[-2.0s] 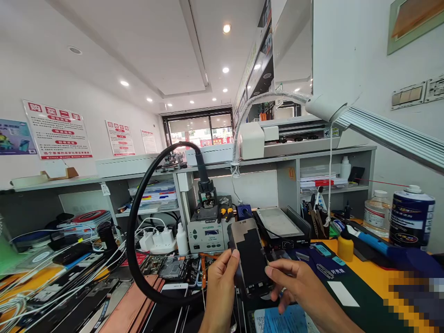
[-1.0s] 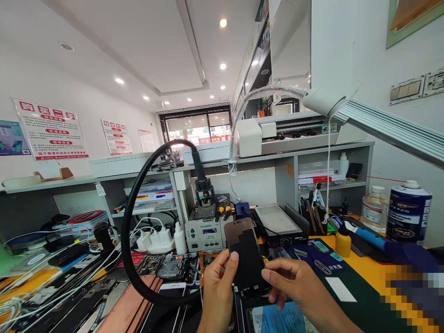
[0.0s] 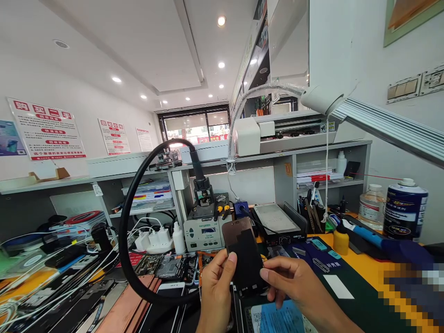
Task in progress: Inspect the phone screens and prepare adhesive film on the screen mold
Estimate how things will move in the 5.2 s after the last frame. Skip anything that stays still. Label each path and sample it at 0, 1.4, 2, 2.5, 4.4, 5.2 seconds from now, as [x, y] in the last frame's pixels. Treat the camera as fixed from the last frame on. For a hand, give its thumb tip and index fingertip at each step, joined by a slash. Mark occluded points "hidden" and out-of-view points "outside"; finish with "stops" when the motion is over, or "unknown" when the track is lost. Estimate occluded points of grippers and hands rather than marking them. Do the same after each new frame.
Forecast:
phone screen panels: [243, 256] [243, 256] [243, 256] [243, 256] [274, 282] [261, 271]
right hand: [258, 269]/[258, 271] [259, 269]/[258, 273] [259, 272]/[259, 272] [260, 271]/[259, 273] [283, 248]/[278, 252] [283, 250]/[272, 254]

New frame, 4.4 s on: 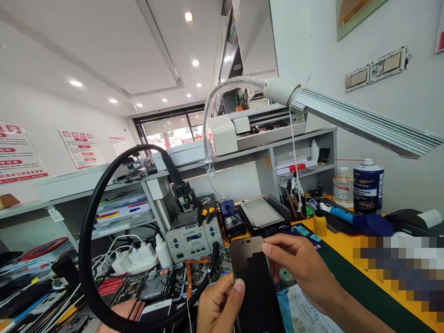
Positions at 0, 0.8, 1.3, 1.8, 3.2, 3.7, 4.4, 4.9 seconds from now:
phone screen panels: [255, 285] [243, 274] [236, 267] [236, 259] [231, 272] [228, 278] [239, 263] [232, 274]
right hand: [262, 247]/[258, 252] [263, 249]/[253, 254] [251, 277]/[261, 288] [250, 269]/[250, 281] [248, 304]/[238, 271] [253, 284]/[238, 266] [260, 249]/[243, 258] [250, 277]/[236, 261]

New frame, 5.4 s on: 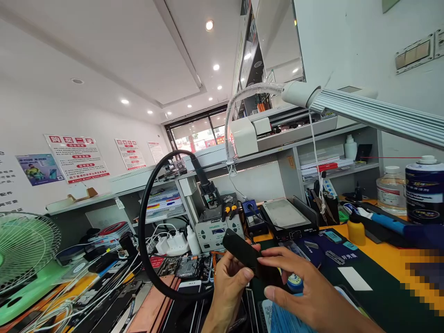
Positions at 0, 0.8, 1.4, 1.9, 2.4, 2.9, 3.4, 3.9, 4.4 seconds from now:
phone screen panels: [253, 261] [254, 261] [261, 264] [257, 264] [257, 263] [258, 264] [259, 270] stops
left hand: [250, 269]/[250, 243] [244, 253]/[247, 263] [242, 249]/[247, 264] [240, 251]/[243, 269] [240, 252]/[243, 270] [241, 252]/[244, 267] [243, 250]/[246, 262] [243, 251]/[247, 257] [243, 252]/[247, 257]
right hand: [268, 284]/[259, 261] [267, 281]/[262, 245] [267, 263]/[272, 275] [267, 265]/[271, 276] [267, 266]/[273, 277] [267, 268]/[272, 278] [267, 272]/[273, 283] [267, 273]/[272, 284] [267, 273]/[273, 280]

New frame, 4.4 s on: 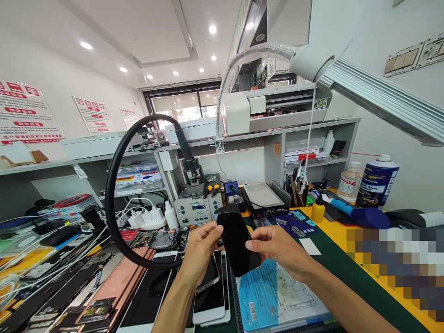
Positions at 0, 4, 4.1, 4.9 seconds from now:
phone screen panels: [238, 240] [256, 287] stops

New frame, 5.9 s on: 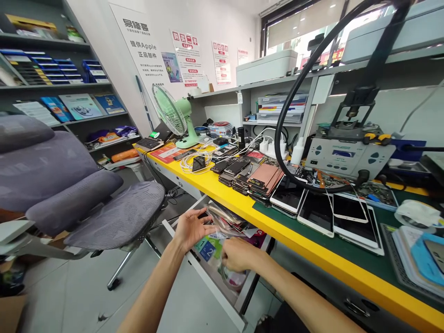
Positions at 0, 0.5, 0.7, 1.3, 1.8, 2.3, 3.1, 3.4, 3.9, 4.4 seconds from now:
right hand: [224, 265]/[225, 259] [207, 251]/[206, 241] unknown

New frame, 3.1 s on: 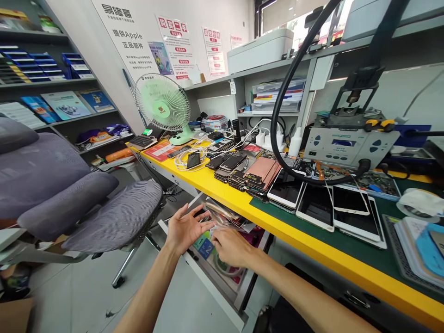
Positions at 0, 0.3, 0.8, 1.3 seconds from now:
right hand: [213, 250]/[213, 245] [219, 252]/[220, 249] [221, 256]/[224, 253] [228, 251]/[228, 248]

